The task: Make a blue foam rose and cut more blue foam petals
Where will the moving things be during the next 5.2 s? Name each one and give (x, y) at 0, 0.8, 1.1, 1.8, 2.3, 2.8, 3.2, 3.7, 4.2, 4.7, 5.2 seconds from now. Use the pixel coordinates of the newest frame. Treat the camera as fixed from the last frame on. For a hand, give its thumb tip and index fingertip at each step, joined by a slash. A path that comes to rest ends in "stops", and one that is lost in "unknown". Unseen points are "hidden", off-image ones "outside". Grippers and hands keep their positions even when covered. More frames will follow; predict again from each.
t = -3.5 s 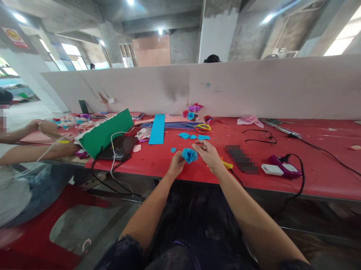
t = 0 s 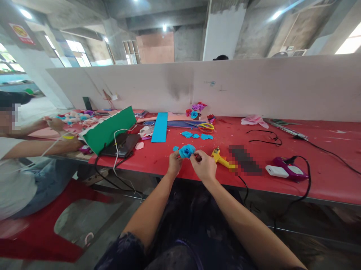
blue foam rose: (187, 151) (184, 149) (184, 152) (183, 142) (163, 144) (166, 147) (166, 143) (166, 144) (165, 145) (165, 144) (161, 140)
small blue foam petal: (175, 149) (175, 149) (175, 149) (175, 149) (175, 149) (180, 146) (184, 144) stops
left hand: (189, 156)/(188, 156) (187, 153)/(187, 155) (185, 154)/(184, 157) (186, 150)/(188, 153) (167, 148)/(166, 145) (168, 150)/(169, 149) (169, 149)/(170, 147) (168, 150)/(169, 148) (168, 150)/(169, 148) (169, 149)/(170, 149) (165, 146)/(167, 146)
right hand: (192, 155)/(193, 158) (192, 164)/(190, 167) (191, 165)/(190, 168) (191, 165)/(191, 169) (189, 163)/(189, 169) (176, 151)/(175, 151) (185, 145)/(186, 146) (189, 136)/(189, 136) (186, 134)/(187, 132) (187, 131)/(188, 130) (183, 130)/(185, 132)

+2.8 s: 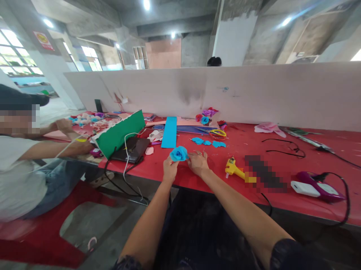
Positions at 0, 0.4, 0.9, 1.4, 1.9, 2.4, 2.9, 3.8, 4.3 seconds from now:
blue foam rose: (179, 154) (178, 149) (178, 150) (177, 152) (178, 151) (174, 147) (177, 152) (181, 159) (179, 154)
blue foam petal: hidden hidden hidden (196, 140) (197, 139) (196, 138) (189, 153) (195, 154) (196, 153)
left hand: (181, 157)/(182, 156) (181, 156)/(182, 154) (181, 157)/(181, 155) (181, 157)/(182, 155) (182, 157)/(182, 157) (178, 153)/(179, 153) (187, 154)/(184, 156) (192, 156)/(191, 157) (193, 156)/(192, 157)
right hand: (187, 158)/(186, 158) (197, 152)/(197, 153) (201, 142)/(200, 142) (197, 140)/(198, 138) (198, 137)/(199, 136) (195, 136)/(196, 138) (190, 154)/(190, 155) (196, 156)/(196, 154) (196, 156)/(196, 154)

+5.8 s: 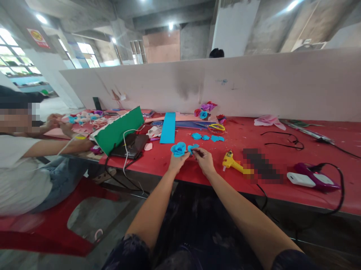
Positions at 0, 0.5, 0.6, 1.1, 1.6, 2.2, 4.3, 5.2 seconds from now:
blue foam rose: (179, 149) (177, 148) (178, 149) (178, 148) (179, 149) (181, 149) (182, 161) (195, 164)
blue foam petal: (191, 149) (188, 150) (188, 151) (189, 151) (190, 150) (190, 152) (195, 160) (204, 159)
left hand: (192, 152)/(189, 154) (190, 151)/(189, 154) (190, 151)/(188, 155) (190, 152)/(189, 155) (190, 152)/(190, 154) (189, 153)/(187, 155) (194, 160)/(189, 162) (197, 169)/(199, 163)
right hand: (193, 151)/(191, 150) (192, 152)/(191, 150) (192, 153)/(190, 151) (192, 153)/(189, 151) (194, 151)/(191, 152) (192, 153)/(189, 152) (194, 157)/(194, 156) (208, 159)/(204, 158)

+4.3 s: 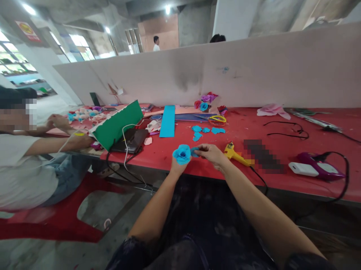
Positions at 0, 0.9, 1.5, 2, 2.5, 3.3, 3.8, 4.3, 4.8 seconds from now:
blue foam rose: (182, 154) (195, 157) (196, 158) (199, 159) (196, 159) (195, 162) (191, 146) (191, 152) (193, 142)
blue foam petal: (195, 152) (204, 152) (207, 157) (207, 155) (206, 158) (205, 159) (205, 198) (201, 195) (203, 152)
left hand: (194, 153)/(189, 155) (197, 161)/(199, 156) (198, 164)/(199, 159) (199, 165)/(200, 167) (197, 167)/(197, 170) (195, 168)/(194, 167) (192, 155)/(191, 153) (194, 160)/(194, 160) (206, 155)/(202, 151)
right hand: (194, 150)/(194, 149) (207, 151)/(203, 150) (213, 156)/(207, 157) (210, 155)/(207, 155) (210, 155)/(206, 158) (209, 157)/(205, 159) (213, 156)/(212, 154) (201, 199)/(197, 197) (199, 157)/(203, 153)

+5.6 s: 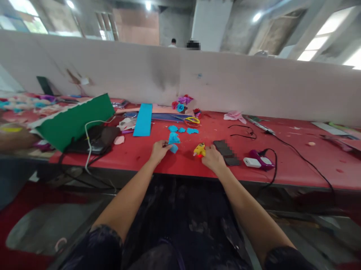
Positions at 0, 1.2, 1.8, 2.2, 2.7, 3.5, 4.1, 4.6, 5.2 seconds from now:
blue foam rose: (174, 139) (173, 139) (174, 139) (174, 139) (173, 139) (170, 145) (155, 145) (154, 143) (158, 146)
yellow hot glue gun: (200, 151) (185, 153) (186, 151) (188, 150) (192, 148) (199, 148) stops
blue foam petal: (174, 149) (172, 151) (173, 151) (173, 152) (173, 151) (172, 145) (172, 139) (168, 142) (168, 144)
left hand: (173, 146)/(171, 146) (173, 148)/(169, 145) (172, 150)/(170, 145) (172, 151)/(170, 146) (172, 150)/(169, 145) (171, 150)/(170, 144) (161, 151)/(160, 149) (160, 150)/(160, 149) (164, 152)/(163, 151)
right hand: (204, 157)/(202, 151) (183, 155)/(190, 163) (184, 153)/(191, 161) (185, 151)/(191, 160) (189, 151)/(192, 152) (177, 148)/(176, 149) (176, 135)/(174, 138) (171, 139)/(169, 141) (169, 142)/(168, 142)

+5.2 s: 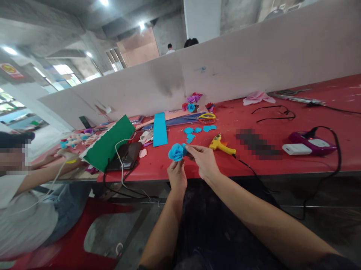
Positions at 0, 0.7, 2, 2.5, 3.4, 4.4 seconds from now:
blue foam rose: (177, 152) (179, 153) (182, 153) (174, 147) (176, 148) (189, 158)
left hand: (183, 157)/(182, 156) (182, 157)/(183, 156) (183, 158)/(183, 155) (180, 154)/(183, 152) (183, 156)/(184, 157) (187, 164)/(188, 161)
right hand: (185, 146)/(185, 146) (186, 146)/(185, 147) (198, 142)/(183, 149) (186, 163)/(179, 148) (184, 153)/(185, 146) (188, 170)/(185, 158)

